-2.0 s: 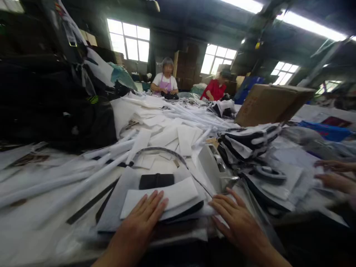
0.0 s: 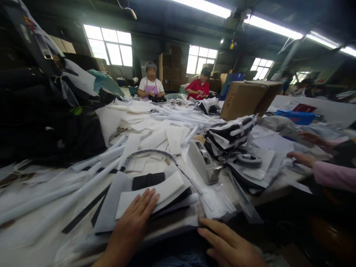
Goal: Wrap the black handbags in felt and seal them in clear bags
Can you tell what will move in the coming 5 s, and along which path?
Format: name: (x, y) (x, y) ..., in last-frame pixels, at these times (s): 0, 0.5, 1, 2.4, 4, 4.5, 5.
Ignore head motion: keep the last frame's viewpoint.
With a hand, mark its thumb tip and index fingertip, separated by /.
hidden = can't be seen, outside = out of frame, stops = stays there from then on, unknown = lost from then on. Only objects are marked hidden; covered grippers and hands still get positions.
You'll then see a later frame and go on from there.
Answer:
black handbag wrapped in white felt and foam: (145, 194) (145, 194) (148, 193) (128, 191) (130, 186) (135, 191) (131, 194)
translucent white wrapping strip: hidden hidden hidden (189, 180) hidden (159, 168) (165, 165)
left hand: (141, 213)/(158, 196) (148, 211)/(163, 198) (152, 215)/(173, 194) (133, 199)/(145, 177) (140, 195)/(156, 182) (156, 206)/(164, 194) (153, 209)/(162, 196)
right hand: (213, 252)/(198, 237) (184, 203)/(171, 194) (189, 219)/(178, 208) (189, 197)/(188, 197) unknown

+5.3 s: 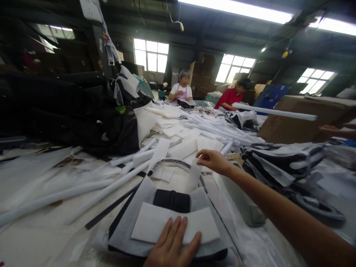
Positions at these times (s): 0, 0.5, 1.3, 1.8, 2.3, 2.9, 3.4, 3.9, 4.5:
translucent white wrapping strip: (194, 177) (201, 217) (208, 234) (207, 239) (209, 229) (202, 232) (209, 224) (204, 222) (208, 227)
left hand: (187, 249)/(201, 234) (188, 251)/(202, 235) (190, 255)/(208, 245) (189, 253)/(208, 244) (188, 250)/(207, 242) (192, 251)/(207, 243) (187, 253)/(207, 242) (182, 248)/(206, 246) (189, 249)/(206, 240)
right hand: (196, 163)/(196, 160) (220, 234)/(208, 233) outside outside outside (192, 216)/(189, 204) outside outside outside

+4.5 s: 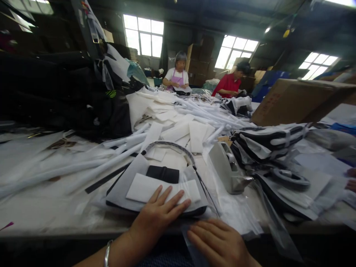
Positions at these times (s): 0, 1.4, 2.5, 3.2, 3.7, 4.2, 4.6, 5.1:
piece of clear tape: hidden hidden hidden hidden (242, 167) (246, 180) (247, 184) (196, 205)
left hand: (174, 209)/(189, 202) (172, 213)/(186, 203) (175, 210)/(185, 203) (170, 211)/(185, 205) (168, 211)/(186, 204) (170, 211)/(186, 204) (169, 212)/(186, 205) (172, 216)/(187, 203)
right hand: (202, 244)/(189, 236) (202, 224)/(192, 225) (187, 196)/(189, 190) (242, 165)/(241, 166) (244, 159)/(242, 163) (252, 180)/(250, 187) (248, 186)/(249, 193) (202, 215)/(200, 217)

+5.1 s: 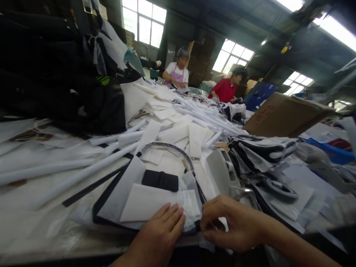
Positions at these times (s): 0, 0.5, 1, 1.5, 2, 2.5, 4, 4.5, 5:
black handbag wrapped in white felt and foam: (153, 200) (151, 200) (152, 202) (152, 201) (152, 203) (150, 203) (152, 198) (156, 197) (158, 194)
translucent white wrapping strip: (189, 204) (187, 221) (191, 210) (189, 200) (188, 205) (189, 214) (187, 209) (188, 200) (190, 186)
piece of clear tape: (201, 224) (193, 214) (186, 206) (184, 194) (183, 195) (183, 200) hidden hidden hidden
left hand: (171, 233)/(188, 217) (183, 229)/(187, 214) (182, 227)/(185, 217) (179, 224)/(184, 218) (180, 224)/(183, 218) (176, 224)/(185, 217) (165, 239)/(183, 218) (166, 236)/(183, 220) (120, 216)/(147, 200)
right hand: (210, 238)/(207, 240) (189, 211)/(190, 212) (184, 208)/(185, 191) (181, 178)/(186, 169) (184, 207)/(172, 176) (186, 212)/(171, 168) (181, 203)/(174, 167) (191, 231)/(178, 216) (194, 211)/(179, 203)

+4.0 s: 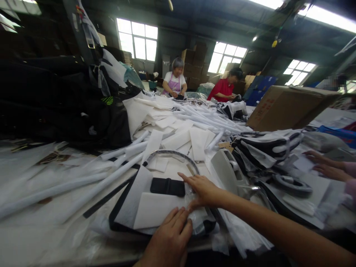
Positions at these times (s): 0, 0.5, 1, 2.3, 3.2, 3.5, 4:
black handbag wrapped in white felt and foam: (162, 205) (164, 203) (166, 200) (171, 184) (166, 184) (166, 181) (163, 181)
translucent white wrapping strip: (196, 213) (195, 203) (196, 189) (196, 173) (191, 169) (189, 163) (188, 162)
translucent white wrapping strip: hidden hidden hidden (224, 217) (219, 197) (208, 196) (180, 226)
left hand: (178, 244)/(193, 221) (178, 240)/(192, 222) (133, 224)/(157, 206) (148, 215)/(162, 198) (148, 210)/(155, 191) (148, 208)/(151, 187) (144, 211)/(151, 186)
right hand: (190, 207)/(179, 173) (202, 234)/(187, 220) (203, 213)/(187, 207) (231, 218)/(221, 208) (216, 218)/(213, 215) (198, 222)/(196, 227) (174, 220)/(176, 190)

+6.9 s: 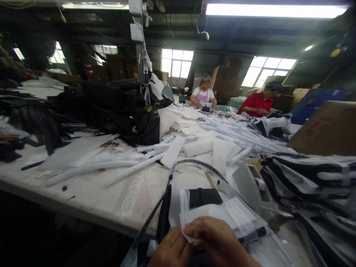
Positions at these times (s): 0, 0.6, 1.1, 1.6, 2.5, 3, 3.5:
black handbag wrapped in white felt and foam: (209, 214) (207, 216) (208, 215) (208, 212) (205, 199) (200, 198) (199, 201)
translucent white wrapping strip: (241, 214) (241, 216) (241, 215) (240, 209) (232, 199) (228, 198) (228, 204)
translucent white wrapping strip: (185, 210) (186, 215) (188, 221) (187, 214) (181, 193) (181, 192) (179, 195)
left hand: (193, 247)/(197, 236) (186, 255)/(189, 233) (188, 250)/(192, 230) (188, 241)/(194, 225) (183, 220)/(187, 205) (178, 215)/(187, 207) (176, 217)/(184, 209)
right hand: (194, 241)/(189, 236) (197, 260)/(193, 260) outside outside/(186, 261) unknown

